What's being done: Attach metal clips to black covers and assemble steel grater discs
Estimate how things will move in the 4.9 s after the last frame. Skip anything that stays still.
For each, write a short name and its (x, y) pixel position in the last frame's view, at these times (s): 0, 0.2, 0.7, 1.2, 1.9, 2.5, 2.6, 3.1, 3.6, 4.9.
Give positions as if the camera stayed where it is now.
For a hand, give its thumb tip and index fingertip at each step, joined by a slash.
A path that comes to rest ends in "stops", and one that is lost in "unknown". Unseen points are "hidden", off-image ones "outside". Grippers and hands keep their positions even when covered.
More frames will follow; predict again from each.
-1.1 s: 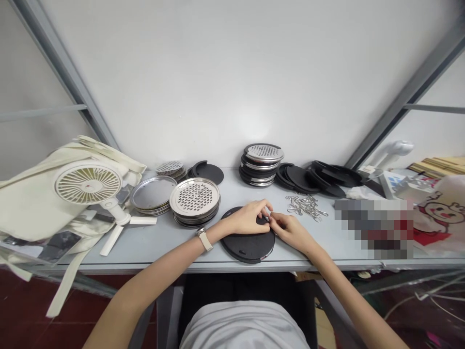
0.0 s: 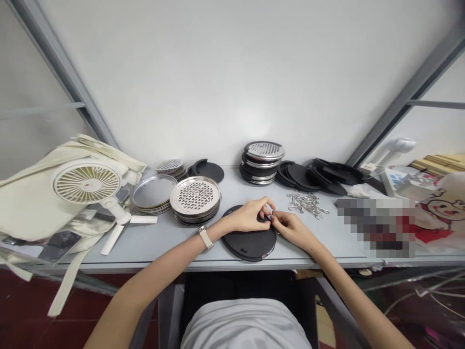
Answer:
right hand: (270, 218)/(277, 228) (270, 219)/(276, 228) (270, 217)/(275, 229) (270, 216)/(273, 228) (270, 216)/(271, 227) (270, 216)/(266, 223) stops

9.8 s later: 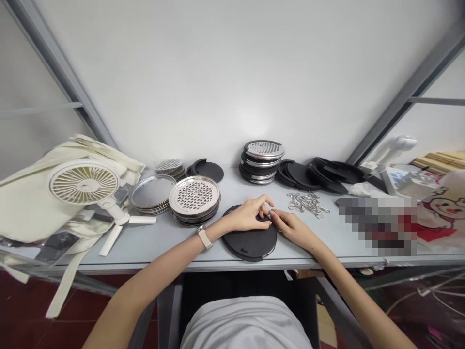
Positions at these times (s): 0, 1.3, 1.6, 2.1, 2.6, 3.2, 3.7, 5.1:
left hand: (269, 226)/(275, 208) (269, 226)/(275, 208) (269, 225)/(275, 208) (269, 224)/(276, 208) (269, 227)/(274, 209) (270, 225)/(277, 216) (271, 224)/(279, 217) (269, 213)/(271, 213)
right hand: (270, 214)/(270, 226) (270, 217)/(275, 228) (269, 217)/(276, 228) (273, 215)/(280, 227) (270, 215)/(271, 225) (269, 216)/(270, 227) (271, 218)/(272, 228) (274, 217)/(277, 221)

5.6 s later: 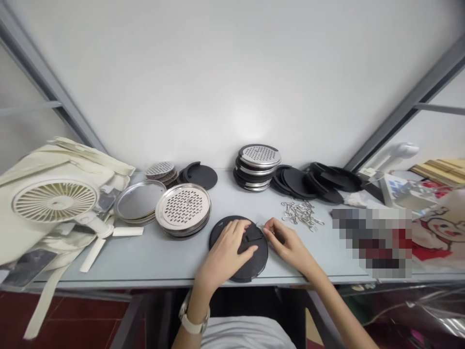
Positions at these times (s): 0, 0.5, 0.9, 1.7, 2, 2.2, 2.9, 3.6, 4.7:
left hand: (255, 247)/(256, 229) (255, 235)/(263, 218) (259, 235)/(265, 223) (260, 235)/(267, 222) (260, 236)/(266, 227) stops
right hand: (267, 230)/(269, 236) (267, 229)/(273, 239) (268, 233)/(276, 241) (267, 230)/(272, 242) (266, 231)/(273, 243) (267, 234)/(274, 243) stops

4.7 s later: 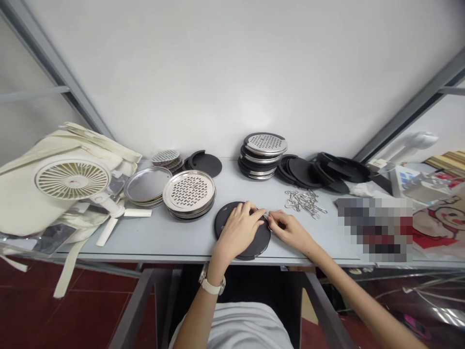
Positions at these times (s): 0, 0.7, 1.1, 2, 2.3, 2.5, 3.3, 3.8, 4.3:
right hand: (268, 218)/(276, 230) (269, 220)/(275, 231) (269, 219)/(275, 230) (272, 219)/(284, 229) (267, 217)/(273, 229) (266, 215)/(265, 224) (267, 218)/(272, 230) stops

